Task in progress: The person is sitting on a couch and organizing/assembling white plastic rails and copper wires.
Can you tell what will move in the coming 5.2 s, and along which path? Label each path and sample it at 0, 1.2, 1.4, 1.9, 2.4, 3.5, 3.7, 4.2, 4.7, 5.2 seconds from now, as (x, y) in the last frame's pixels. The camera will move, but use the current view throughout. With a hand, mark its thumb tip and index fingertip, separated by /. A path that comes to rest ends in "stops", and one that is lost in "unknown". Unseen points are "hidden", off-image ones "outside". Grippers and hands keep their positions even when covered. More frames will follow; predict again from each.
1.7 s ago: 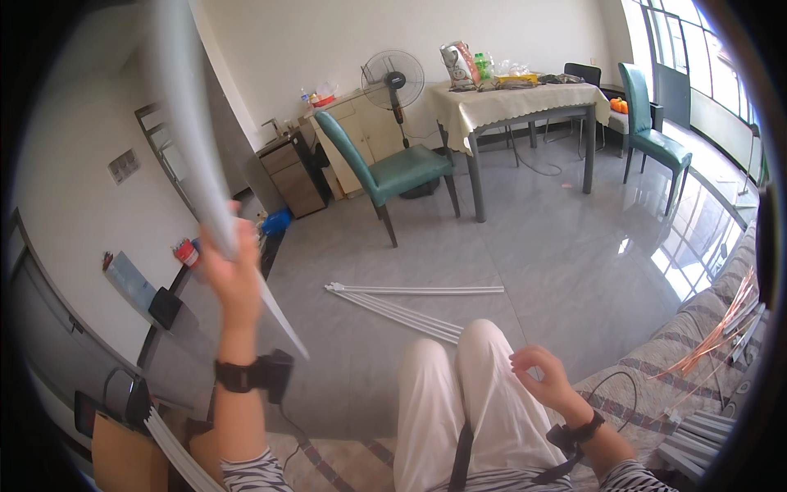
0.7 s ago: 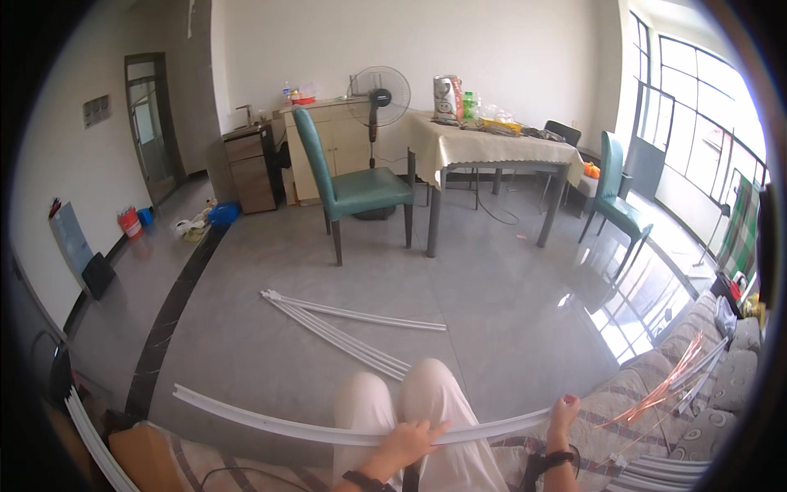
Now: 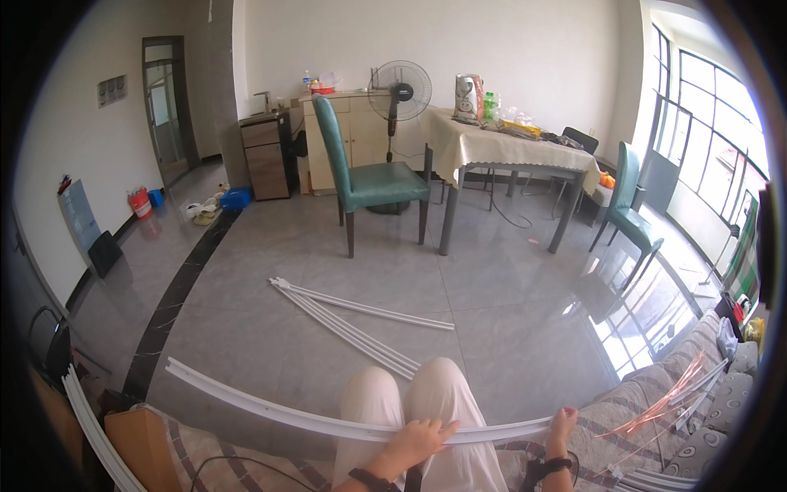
long white plastic rail: (375, 433) (440, 440) (443, 440) (433, 441) (434, 442) (468, 404) (513, 391) (649, 322) (436, 378) (410, 453)
thin copper wire: hidden (650, 441) (652, 441) (657, 410) hidden hidden hidden hidden hidden hidden
left hand: (448, 442)/(460, 419) (416, 446)/(438, 426) (419, 447)/(442, 426) (412, 448)/(430, 424) (282, 444)/(287, 419) (394, 438)/(400, 415) (391, 434)/(394, 407) (400, 454)/(409, 430) (389, 462)/(401, 446) (398, 464)/(405, 440)
right hand: (561, 408)/(564, 407) (629, 456)/(633, 456) (627, 468)/(641, 464) (495, 449)/(507, 424) (525, 425)/(526, 412) (486, 398)/(472, 392) (562, 369)/(541, 366) (659, 304)/(643, 296) (465, 403)/(465, 404) (436, 440)/(437, 432)

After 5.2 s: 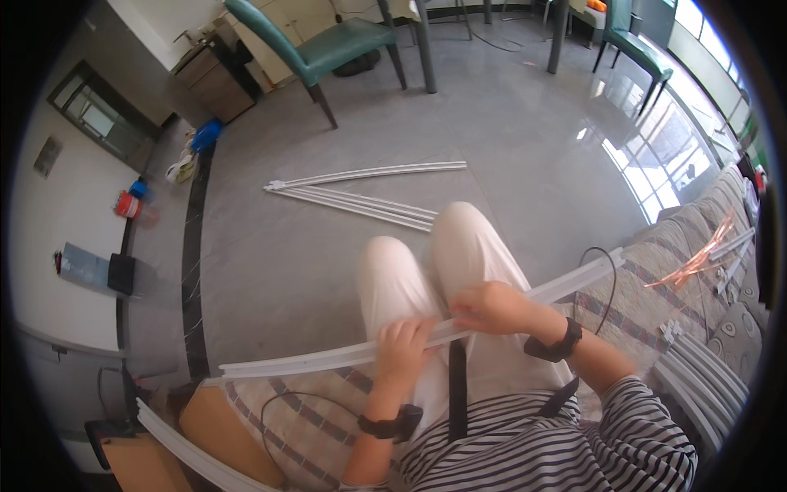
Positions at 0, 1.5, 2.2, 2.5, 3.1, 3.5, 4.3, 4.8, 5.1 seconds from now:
long white plastic rail: (437, 335) (470, 325) (405, 340) (417, 334) (448, 338) (454, 338) (494, 317) (435, 333) (434, 334)
long copper wire: hidden hidden hidden hidden hidden (662, 241) (670, 238) (673, 224) (674, 220)
left hand: (429, 348)/(426, 320) (427, 352)/(411, 327) (437, 346)/(421, 324) (442, 346)/(426, 322) (433, 352)/(419, 329) (429, 349)/(413, 332) (415, 345)/(400, 329) (430, 343)/(424, 323) (431, 342)/(423, 324)
right hand: (459, 311)/(458, 301) (623, 264)/(617, 260) (622, 245)/(614, 240) (632, 248)/(626, 240) (652, 237)/(648, 234) (673, 233)/(670, 228) (675, 241)/(647, 224) (660, 230)/(648, 219) (663, 231)/(652, 220)

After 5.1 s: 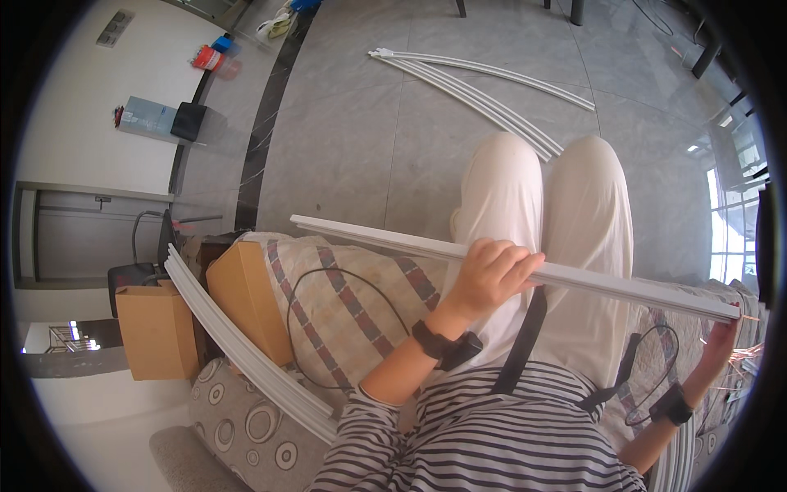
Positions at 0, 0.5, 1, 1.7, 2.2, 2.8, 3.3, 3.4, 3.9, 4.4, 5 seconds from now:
long white plastic rail: (523, 267) (521, 266) (558, 285) (603, 287) (569, 286) (609, 291) (572, 294) (572, 295) (576, 283) (580, 285) (548, 262)
long copper wire: (748, 319) (748, 316) (744, 336) hidden (746, 345) hidden hidden hidden hidden (735, 360) (735, 360)
left hand: (534, 278)/(541, 256) (539, 277)/(547, 255) (512, 277)/(515, 255) (518, 275)/(521, 250) (515, 276)/(521, 253) (510, 271)/(519, 249) (509, 278)/(517, 255) (510, 277)/(518, 254) (503, 269)/(506, 243) (505, 269)/(515, 242) (501, 269)/(521, 231)
right hand: (736, 319)/(735, 300) (747, 275)/(742, 249) unknown

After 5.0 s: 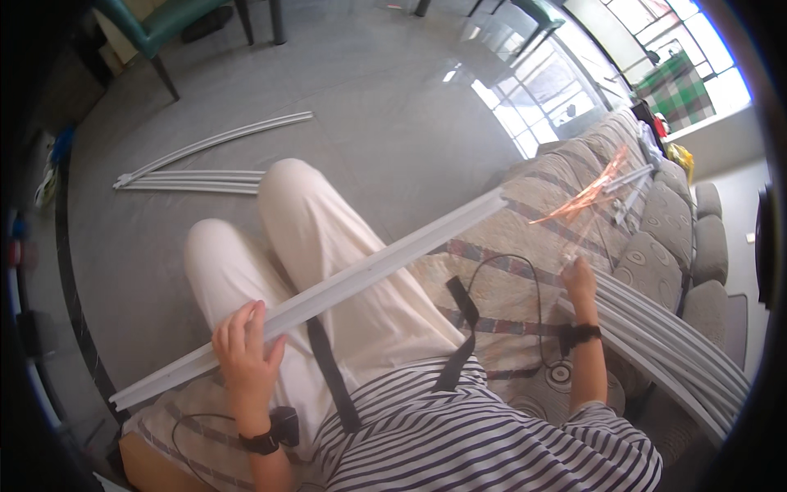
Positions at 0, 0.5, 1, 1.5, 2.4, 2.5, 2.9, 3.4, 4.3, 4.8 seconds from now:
long white plastic rail: (307, 305) (302, 310) (314, 327) (289, 308) (263, 320) (264, 320) (268, 328) (266, 321) (295, 310) (292, 308)
small white rail connector: (569, 260) (513, 234) (502, 240) (473, 241) (474, 330) (477, 328) (470, 326) (460, 311) (460, 320) (469, 329)
left hand: (276, 339)/(260, 303) (180, 375)/(184, 357) (156, 360)/(163, 353) (201, 312)/(205, 296) (190, 289)/(202, 315) (190, 288)/(202, 314) (188, 290)/(195, 313) (189, 289)/(195, 314) (188, 292)/(196, 315) (191, 295)/(200, 322)
right hand: (565, 271)/(575, 262) (512, 245)/(521, 224) (500, 245)/(502, 224) (481, 242)/(468, 224) (474, 327)/(483, 295) (479, 318)/(486, 292) (479, 314)/(484, 290) (477, 303)/(477, 284) (472, 321)/(468, 286) (465, 317)/(459, 284)

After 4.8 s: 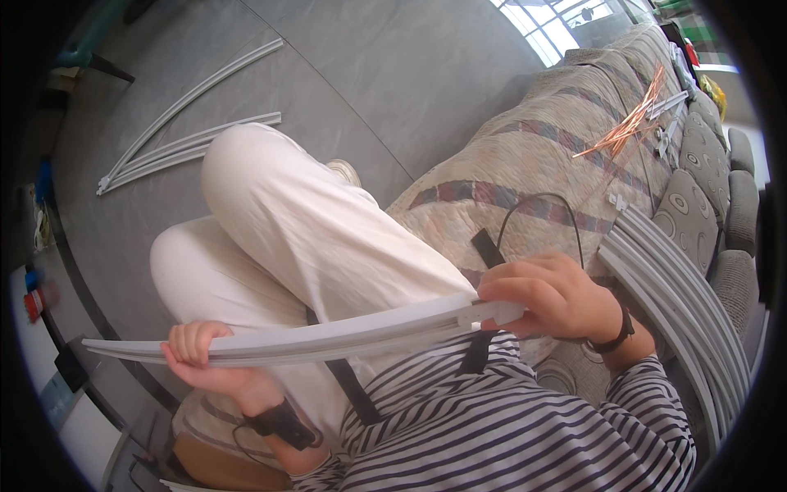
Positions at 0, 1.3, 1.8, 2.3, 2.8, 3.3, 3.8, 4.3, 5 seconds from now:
long white plastic rail: (264, 348) (241, 350) (243, 336) (217, 337) (259, 351) (260, 359) (193, 377) (176, 371) (218, 448)
small white rail connector: (494, 311) (467, 305) (478, 285) (477, 292) (488, 327) (507, 349) (610, 293) (509, 331) outside
right hand: (490, 322)/(483, 285) (467, 318)/(439, 277) (486, 309)/(471, 260) (478, 316)/(459, 264) (483, 338)/(487, 289) (497, 370)/(508, 321) (580, 332)/(604, 283) (546, 301)/(446, 306) outside

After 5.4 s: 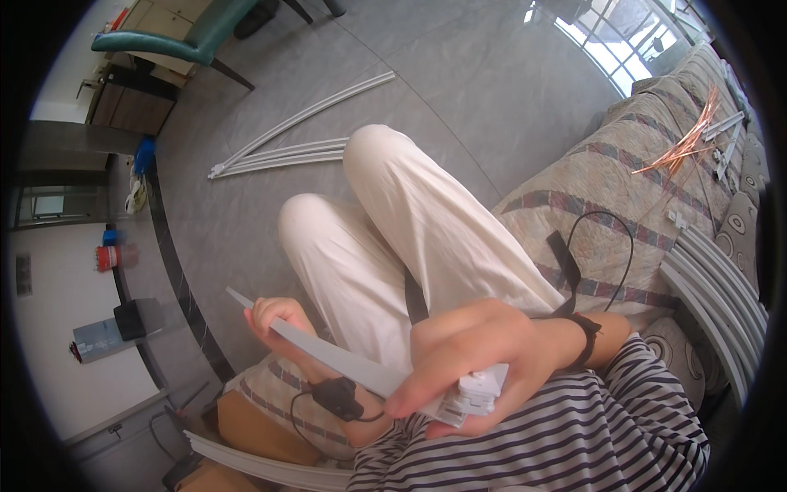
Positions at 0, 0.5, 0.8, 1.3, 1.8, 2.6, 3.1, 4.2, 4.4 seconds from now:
long white plastic rail: (305, 342) (304, 328) (333, 324) (199, 319) (140, 348) (329, 271) (356, 279) (416, 285) (412, 286)
small white rail connector: (481, 390) (507, 354) (566, 256) (540, 209) (533, 226) (584, 171) (569, 195) (649, 228) (654, 239)
left hand: (245, 307)/(259, 324) (241, 311)/(247, 318) (218, 342)/(213, 335) (156, 400)/(162, 403) (105, 339)/(121, 347) (295, 298)/(273, 286) (280, 288)/(271, 292) (452, 290)/(455, 250) (450, 290)/(454, 250)
right hand: (436, 421)/(397, 404) (484, 368)/(453, 342) (525, 295)/(506, 247) (515, 227)/(487, 188) (547, 185)/(500, 199) (580, 162)/(564, 156) (543, 203)/(540, 207) (643, 227)/(652, 220) (651, 229)/(659, 229)

